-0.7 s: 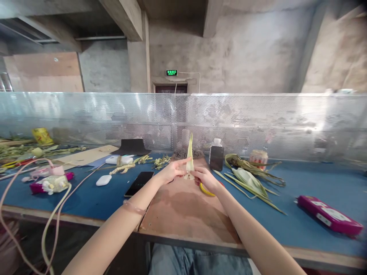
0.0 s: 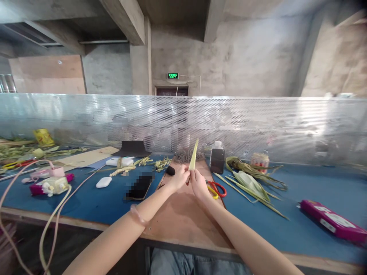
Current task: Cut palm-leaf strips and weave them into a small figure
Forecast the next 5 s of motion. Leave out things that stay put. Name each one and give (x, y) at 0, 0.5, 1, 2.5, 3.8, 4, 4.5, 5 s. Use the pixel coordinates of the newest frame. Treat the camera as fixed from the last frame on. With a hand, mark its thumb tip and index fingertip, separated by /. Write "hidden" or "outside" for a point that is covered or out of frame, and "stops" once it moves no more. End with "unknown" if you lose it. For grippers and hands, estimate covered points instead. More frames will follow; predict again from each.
pale green palm-leaf strips: (193, 160) (194, 159) (195, 161) (193, 165) (192, 177) stops

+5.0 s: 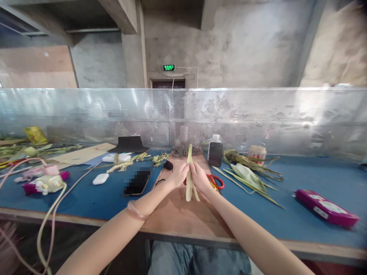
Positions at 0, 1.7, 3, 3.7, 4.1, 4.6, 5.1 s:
pale green palm-leaf strips: (190, 173) (189, 163) (191, 166) (188, 162) (184, 162) (178, 161) (173, 150)
right hand: (190, 163)/(189, 170) (191, 163)/(194, 171) (190, 166)/(191, 172) (194, 163)/(194, 170) (200, 161)/(200, 169) (223, 150)/(219, 154) unknown

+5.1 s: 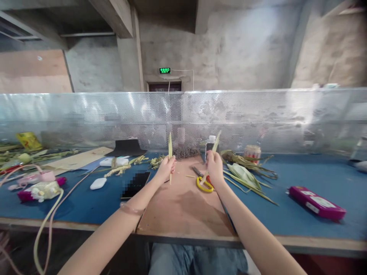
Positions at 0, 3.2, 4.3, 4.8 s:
pale green palm-leaf strips: (170, 153) (188, 160) (191, 159) (162, 156)
left hand: (177, 156)/(174, 161) (191, 184)/(190, 187) (194, 179)/(195, 180) (174, 160)/(178, 161)

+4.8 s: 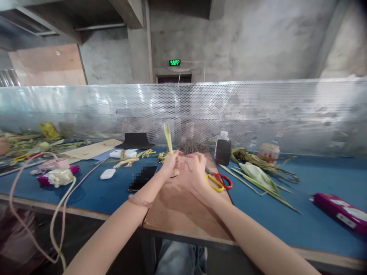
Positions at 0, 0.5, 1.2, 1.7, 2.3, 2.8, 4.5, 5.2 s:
pale green palm-leaf strips: (170, 148) (167, 149) (173, 157) (175, 156) (165, 143) (173, 146) hidden (192, 153)
red and yellow scissors: (216, 178) (216, 178) (216, 178) (218, 175) (219, 174) (215, 170) (217, 176) (215, 176)
left hand: (183, 153)/(187, 155) (174, 155)/(174, 158) (181, 158)/(180, 162) (182, 163)/(179, 162) (176, 150)/(178, 146) (184, 154)/(189, 150) unknown
right hand: (190, 161)/(191, 152) (174, 177)/(175, 176) (184, 147)/(182, 149) (199, 176)/(198, 177) (224, 180)/(221, 174) (210, 170)/(215, 176) (219, 179)/(210, 181) (218, 171)/(214, 191)

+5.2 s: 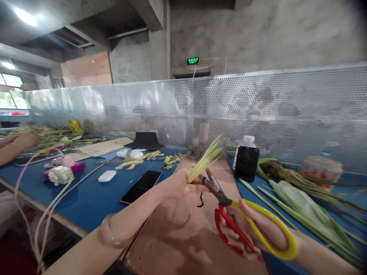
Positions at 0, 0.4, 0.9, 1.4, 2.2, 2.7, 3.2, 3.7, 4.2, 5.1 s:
pale green palm-leaf strips: (201, 165) (206, 169) (208, 171) (209, 171) (203, 162) (197, 156) (198, 158) (201, 161) (201, 158) (171, 149)
red and yellow scissors: (232, 208) (232, 210) (231, 211) (230, 210) (231, 208) (230, 208) (231, 209) (231, 208) (232, 209) (241, 197)
left hand: (209, 190)/(203, 198) (210, 193)/(212, 197) (213, 192)/(207, 198) (213, 192)/(208, 200) (211, 181)/(214, 191) (210, 183)/(204, 185) (210, 187)/(206, 189) (213, 191)/(207, 193) (212, 190)/(207, 192) (189, 157)/(188, 159)
right hand: (237, 198)/(229, 229) (234, 199)/(225, 228) (227, 202)/(226, 231) (228, 202)/(224, 228) (232, 201)/(224, 226) (234, 200)/(221, 226) (237, 201)/(226, 225) (237, 201)/(225, 226) (238, 202)/(226, 229) unknown

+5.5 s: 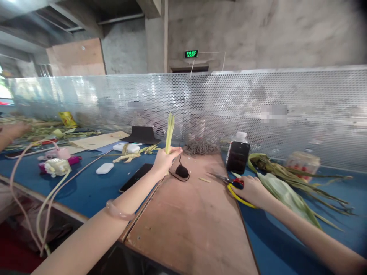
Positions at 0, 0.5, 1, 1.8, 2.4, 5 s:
pale green palm-leaf strips: (169, 141) (185, 151) (188, 153) (197, 167) (196, 171) (179, 157)
red and yellow scissors: (233, 185) (253, 197) stops
short piece of black yarn: (180, 155) (193, 174) (192, 182) (208, 186) (205, 187) (189, 162)
left hand: (183, 151)/(182, 152) (199, 165)/(199, 168) (198, 169)/(198, 171) (207, 177)/(204, 189) (205, 170)/(207, 171) (192, 164)/(188, 167)
right hand: (232, 185)/(239, 185) (212, 167)/(208, 161) (193, 168)/(189, 164) (197, 165)/(189, 169) (199, 164)/(190, 171) (180, 147)/(183, 155)

